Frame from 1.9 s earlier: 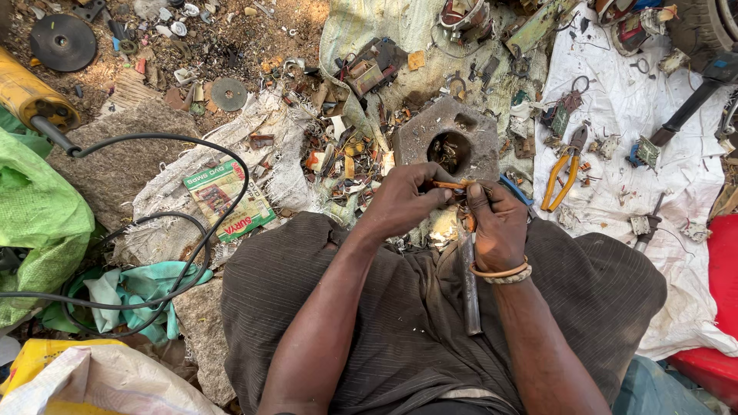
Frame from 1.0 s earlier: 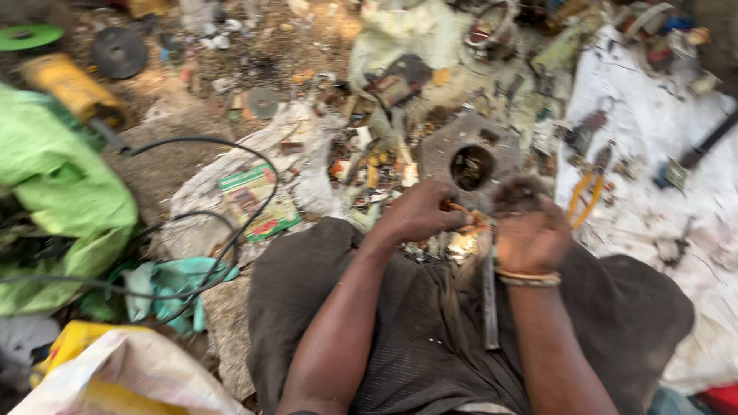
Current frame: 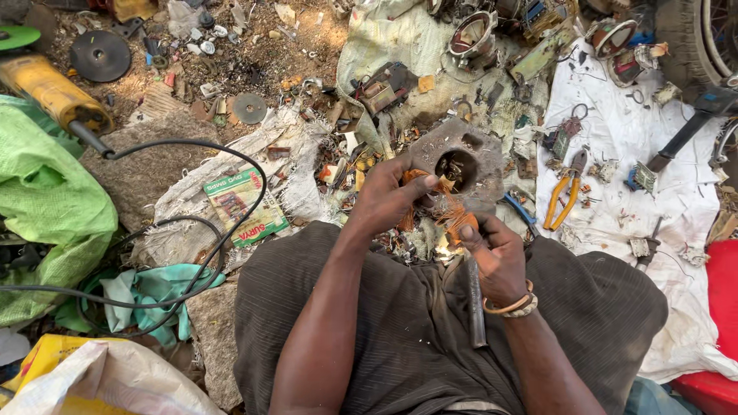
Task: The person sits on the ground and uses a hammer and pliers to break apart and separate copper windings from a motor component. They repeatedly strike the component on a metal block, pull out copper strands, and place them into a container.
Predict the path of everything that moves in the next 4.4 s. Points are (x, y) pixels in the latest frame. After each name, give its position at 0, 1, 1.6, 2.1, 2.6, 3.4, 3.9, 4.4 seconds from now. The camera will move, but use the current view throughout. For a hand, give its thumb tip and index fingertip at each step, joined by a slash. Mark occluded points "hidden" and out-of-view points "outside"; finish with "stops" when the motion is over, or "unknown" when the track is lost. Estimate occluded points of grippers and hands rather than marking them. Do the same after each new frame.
steel hammer with metal handle: (474, 277) (474, 277) (474, 277) (474, 277) (474, 277) (465, 225) (462, 210) (466, 212)
motor component with copper windings: (444, 205) (463, 217) (466, 216) (500, 207) (459, 189) (414, 192) stops
left hand: (435, 178)/(433, 182) (469, 209)/(465, 206) (459, 200)/(449, 213) (458, 198)/(452, 207) (458, 185)/(445, 181) (405, 194)/(403, 185) stops
right hand: (467, 228)/(462, 218) (479, 225)/(486, 214) (474, 224)/(480, 205) (522, 194)/(516, 186) (473, 201)/(473, 188) (451, 227)/(451, 234) (447, 224)/(460, 208) (450, 215)/(470, 198)

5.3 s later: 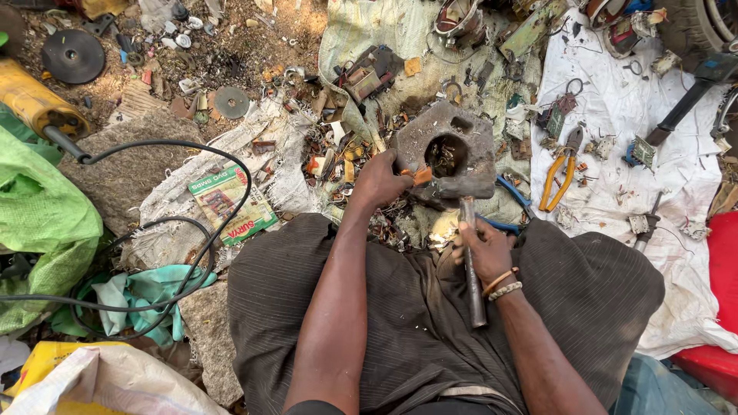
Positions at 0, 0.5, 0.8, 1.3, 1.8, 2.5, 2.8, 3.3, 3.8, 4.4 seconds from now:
steel hammer with metal handle: (468, 225) (461, 284) stops
motor component with copper windings: (419, 178) (384, 144) (393, 130) (408, 133) (443, 159) (449, 173) (446, 172) (448, 178) (447, 192) (438, 192)
left hand: (409, 184)/(402, 178) (381, 148)/(377, 138) (398, 130)/(392, 139) (400, 141)/(404, 131) (443, 162)/(444, 148) (452, 177)/(449, 161) (446, 183)/(449, 164) (439, 181)/(446, 163) (438, 194)/(447, 181) (432, 157)/(430, 162)
right hand: (462, 223)/(462, 218) (414, 179)/(414, 172) (444, 161)/(461, 152) (394, 176)/(406, 139) (462, 169)/(465, 155) (467, 177)/(462, 174) (457, 178)/(440, 184) (467, 181)/(450, 197) (460, 199)/(455, 209) (454, 211)/(446, 215)

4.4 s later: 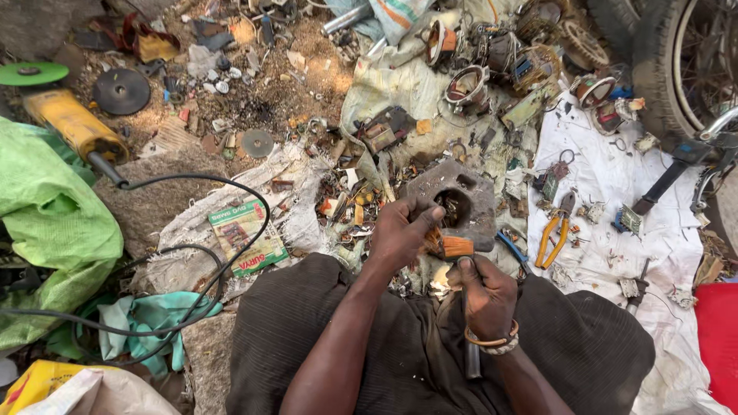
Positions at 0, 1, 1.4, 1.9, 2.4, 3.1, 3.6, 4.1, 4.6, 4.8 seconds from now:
steel hammer with metal handle: (470, 340) (465, 254) (463, 257) (479, 244) stops
motor component with copper windings: (450, 244) (416, 222) (417, 220) (436, 236) (414, 212) (277, 170) (273, 160) (287, 154) (349, 166) (381, 191)
left hand: (446, 212)/(443, 216) (403, 226)/(399, 202) (408, 228)/(402, 209) (432, 236)/(433, 221) (420, 203)/(416, 205) (271, 163)/(266, 156) (268, 156)/(267, 153) (282, 151)/(280, 144) (347, 162)/(345, 157) (374, 194)/(377, 186)
right hand: (464, 264)/(455, 267) (463, 272)/(464, 262) (463, 273)/(463, 267) (448, 260)/(465, 237) (459, 260)/(457, 255) (446, 211)/(454, 213) (399, 206)/(406, 214) (425, 225)/(427, 220) (420, 254)/(439, 200) (422, 222)/(426, 194)

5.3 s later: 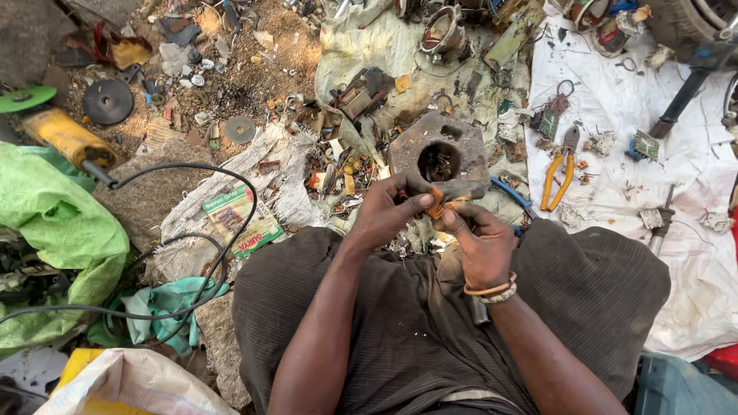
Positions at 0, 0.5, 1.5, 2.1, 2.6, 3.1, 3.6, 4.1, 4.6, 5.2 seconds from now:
motor component with copper windings: (438, 206) (433, 214) (431, 214) (430, 210) (430, 213) (429, 219) (426, 222) (430, 218) (405, 178) (447, 194)
left hand: (429, 200)/(428, 195) (427, 200)/(428, 198) (427, 194)/(429, 197) (428, 196)/(429, 198) (432, 195)/(429, 200) (432, 193)/(430, 200) (429, 198)/(421, 204) (426, 204)/(415, 210) (419, 185)/(410, 165) (430, 192)/(430, 181)
right hand: (449, 217)/(450, 206) (442, 222)/(447, 213) (434, 221)/(447, 208) (431, 216)/(440, 201) (434, 218)/(447, 207) (441, 215)/(447, 206) (441, 209)/(435, 199) (476, 194)/(454, 191) (352, 276)/(371, 171) (469, 199)/(469, 184)

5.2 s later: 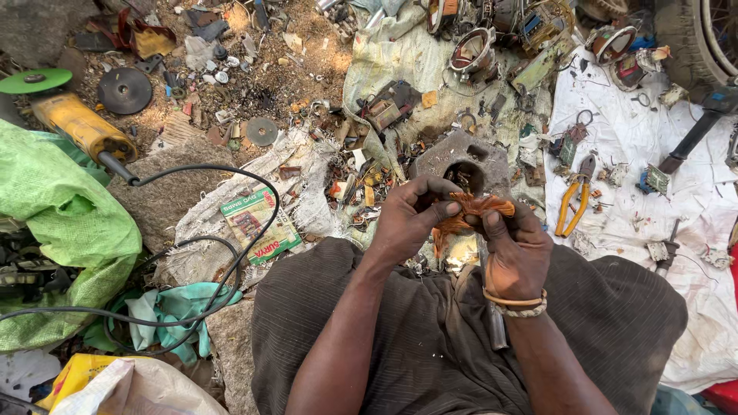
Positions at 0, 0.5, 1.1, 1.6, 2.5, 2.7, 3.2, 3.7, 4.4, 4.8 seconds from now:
motor component with copper windings: (473, 210) (477, 202) (467, 209) (458, 205) (448, 215) (441, 218) (444, 216) (450, 222) (446, 220) (441, 235)
left hand: (456, 206)/(456, 194) (472, 226)/(469, 178) (456, 209)/(469, 190) (448, 205)/(459, 182) (449, 197)/(453, 194) (450, 198)/(454, 196) (452, 195)/(455, 199) (452, 195)/(454, 198) (450, 191)/(448, 194) (444, 206)/(440, 208)
right hand: (496, 216)/(496, 201) (511, 195)/(494, 198) (504, 204)/(495, 205) (475, 219)/(478, 192) (459, 230)/(476, 210) (452, 234)/(467, 233) (448, 227)/(461, 226) (451, 228)/(467, 214) (456, 219)/(458, 215) (447, 234)/(459, 224)

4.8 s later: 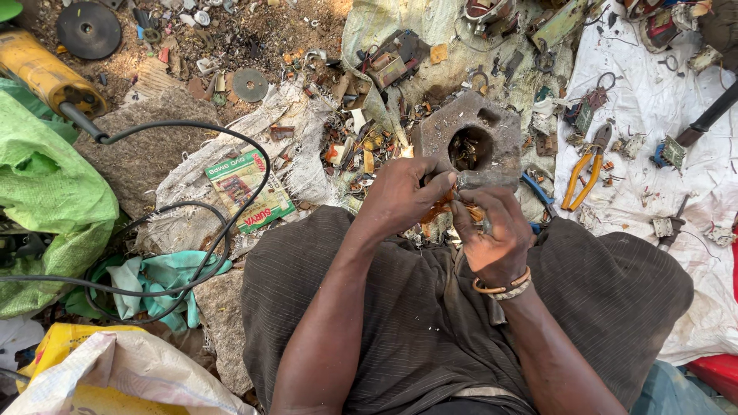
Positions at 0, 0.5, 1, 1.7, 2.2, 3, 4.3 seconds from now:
motor component with copper windings: (447, 207) (453, 205) (454, 210) (450, 191) (465, 186) (546, 215) (514, 197)
left hand: (453, 176)/(448, 178) (450, 194)/(452, 191) (449, 199)/(445, 195) (439, 162)/(445, 162) (447, 154)/(449, 159) (475, 237)/(478, 221) (466, 214)/(462, 191)
right hand: (454, 206)/(468, 196) (466, 200)/(474, 189) (553, 180)/(530, 165) (506, 198)/(522, 140) (500, 208)/(482, 178) (637, 168)/(600, 155) (548, 206)/(590, 157)

